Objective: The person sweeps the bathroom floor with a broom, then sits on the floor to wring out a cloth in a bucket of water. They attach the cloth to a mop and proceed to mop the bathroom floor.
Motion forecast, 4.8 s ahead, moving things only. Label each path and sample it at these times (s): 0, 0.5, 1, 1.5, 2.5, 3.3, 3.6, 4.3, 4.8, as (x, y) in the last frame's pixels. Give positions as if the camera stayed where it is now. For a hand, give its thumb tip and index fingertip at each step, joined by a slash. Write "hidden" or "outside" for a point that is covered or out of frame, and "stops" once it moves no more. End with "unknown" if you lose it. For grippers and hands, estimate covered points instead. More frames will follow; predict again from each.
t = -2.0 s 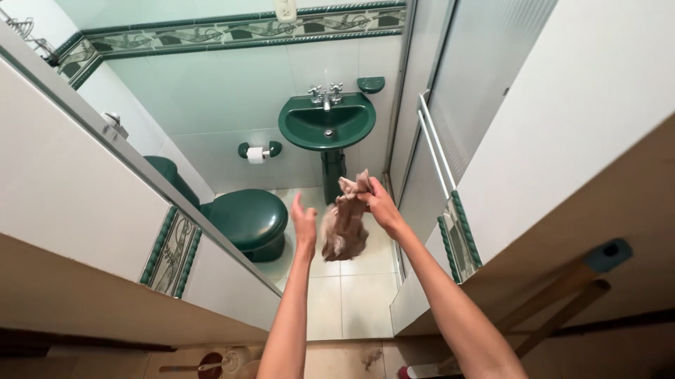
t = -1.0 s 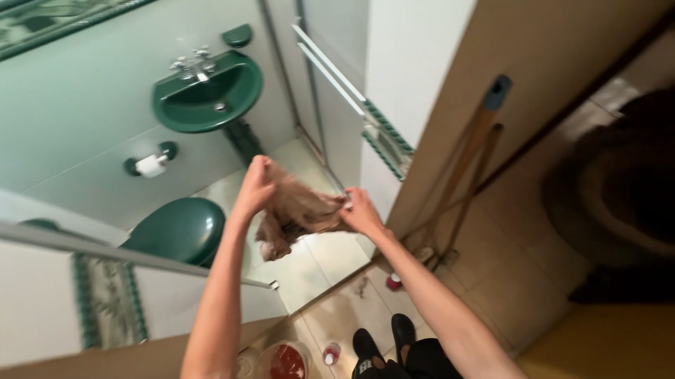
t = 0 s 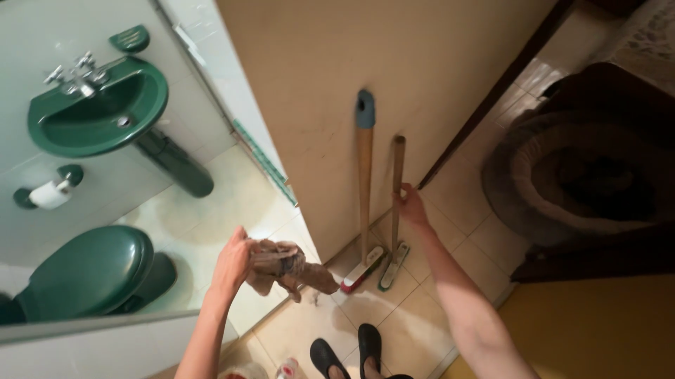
beige cloth rag: (283, 267) (249, 295) (239, 282) (240, 308) (186, 293) (171, 288) (154, 265) (164, 253) (152, 274)
green-bristled broom with wooden handle: (397, 213) (430, 263) (265, 249) (130, 256) (34, 222) (18, 187) (28, 186) (38, 179) (19, 206)
left hand: (248, 257)/(259, 257) (247, 266)/(254, 251) (235, 281)/(242, 263) (220, 299)/(229, 274) (201, 288)/(215, 267) (203, 273)/(206, 257) (159, 277)/(141, 283) (156, 265)/(155, 266) (183, 240)/(181, 233)
right hand: (393, 195)/(399, 185) (402, 259)/(409, 252) (267, 260)/(276, 261) (155, 245)/(168, 245) (80, 197)/(91, 208) (72, 173)/(93, 192) (63, 159)/(92, 180) (60, 148)/(83, 173) (67, 182)/(87, 203)

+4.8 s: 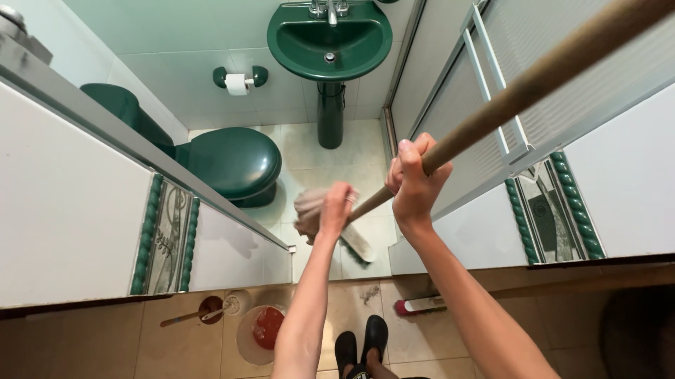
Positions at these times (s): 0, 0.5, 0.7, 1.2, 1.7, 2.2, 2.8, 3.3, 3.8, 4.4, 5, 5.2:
beige cloth rag: (310, 211) (317, 211) (316, 211) (351, 230) (369, 223) (346, 212) (365, 217) (363, 220) (358, 215) (375, 217) (382, 205) (380, 195)
green-bristled broom with wooden handle: (427, 163) (423, 153) (384, 157) (330, 151) (326, 142) (298, 129) (274, 124) (291, 133) (291, 138) (299, 155) (300, 148) (293, 148)
left hand: (348, 198)/(350, 192) (362, 223)/(366, 209) (375, 194)/(367, 199) (355, 154)/(350, 175) (352, 143)/(341, 163) (324, 128)/(313, 147) (290, 111)/(285, 136) (305, 123)/(309, 142) (299, 129)/(312, 146) (310, 146)/(323, 165) (312, 138)/(324, 160) (307, 139)/(322, 160)
right hand: (408, 138)/(409, 165) (403, 129)/(402, 155) (365, 131)/(372, 152) (412, 220)/(408, 218) (388, 253)/(381, 249) (362, 221)/(368, 210) (402, 231)/(405, 234) (377, 228)/(376, 226) (381, 240)/(380, 234) (358, 229)/(352, 212) (334, 233)/(340, 235) (337, 227)/(339, 231)

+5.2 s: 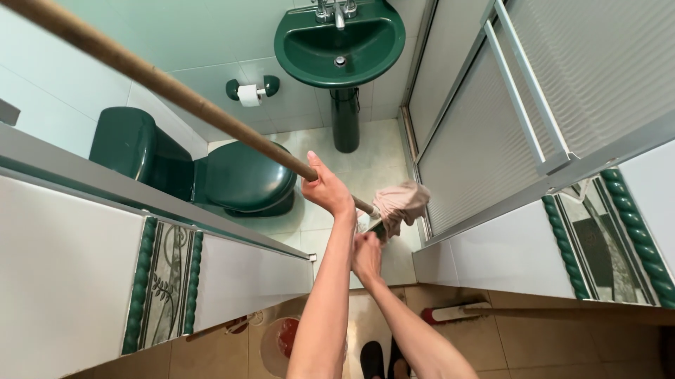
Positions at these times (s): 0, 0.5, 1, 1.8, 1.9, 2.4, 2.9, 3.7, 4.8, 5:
beige cloth rag: (399, 206) (389, 211) (383, 230) (383, 243) (378, 240) (366, 218) (375, 210) (397, 213) (380, 279) (377, 294)
green-bristled broom with wooden handle: (298, 167) (305, 178) (302, 164) (270, 126) (263, 125) (234, 124) (252, 149) (273, 171) (314, 143) (309, 143)
left hand: (314, 156)/(331, 178) (320, 167)/(336, 189) (314, 149)/(329, 172) (278, 108)/(290, 129) (267, 106)/(284, 128) (236, 102)/(239, 113) (255, 130)/(273, 144) (283, 156)/(303, 169) (327, 129)/(325, 148) (324, 130)/(321, 149)
right hand: (354, 242)/(356, 245) (359, 224)/(356, 226) (404, 241)/(402, 237) (416, 256)/(422, 246) (417, 257)/(422, 252) (418, 275)/(427, 286) (397, 256)/(401, 254) (320, 189)/(328, 188) (390, 267)/(377, 230) (389, 264)/(383, 254)

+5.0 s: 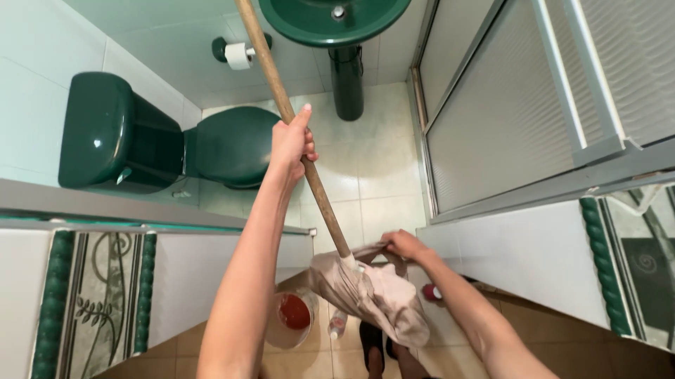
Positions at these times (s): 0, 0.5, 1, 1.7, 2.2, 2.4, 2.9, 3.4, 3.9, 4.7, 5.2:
beige cloth rag: (371, 290) (356, 237) (351, 246) (350, 234) (395, 243) (378, 261) (371, 257) (330, 232) (329, 195) (203, 16) (162, 59)
green-bristled broom with wooden handle: (291, 124) (280, 142) (300, 148) (309, 150) (321, 168) (316, 167) (299, 177) (336, 164) (341, 81) (276, 17) (233, 77)
left hand: (309, 108)/(305, 131) (287, 133)/(294, 150) (304, 137)/(308, 155) (321, 138)/(328, 161) (336, 160)/(344, 183) (330, 160)/(333, 186) (315, 168)/(323, 191) (352, 168)/(340, 177) (360, 124)/(351, 130) (287, 58)/(287, 57) (248, 104)/(249, 102)
right hand: (387, 249)/(382, 239) (430, 218)/(431, 218) (350, 310)/(351, 316) (337, 212)/(357, 179) (352, 232)/(357, 227) (358, 245)/(349, 235) (382, 229)/(391, 232) (361, 198)/(368, 164) outside outside (248, 47)/(247, 51)

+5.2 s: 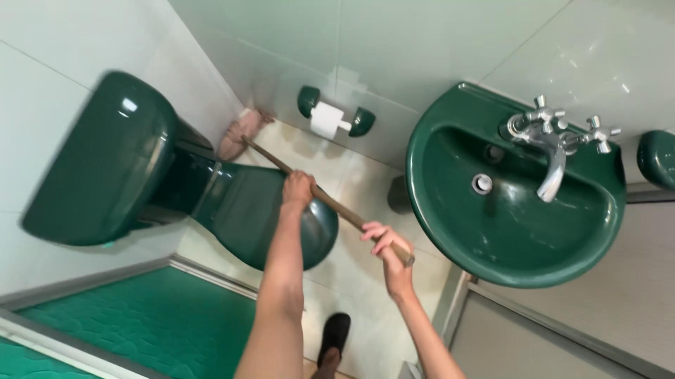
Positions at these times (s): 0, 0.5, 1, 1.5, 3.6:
beige cloth rag: (242, 133) (282, 152) (268, 146) (322, 171) (370, 297)
green-bristled broom with wooden handle: (320, 195) (383, 234) (358, 218) (415, 272) outside
left hand: (313, 192)/(315, 190) (370, 227)/(368, 226) (348, 213)/(349, 214) (414, 273)/(412, 274) outside
right hand: (378, 250)/(375, 258) (467, 310)/(462, 318) (434, 286)/(432, 292) (536, 370)/(521, 365) unknown

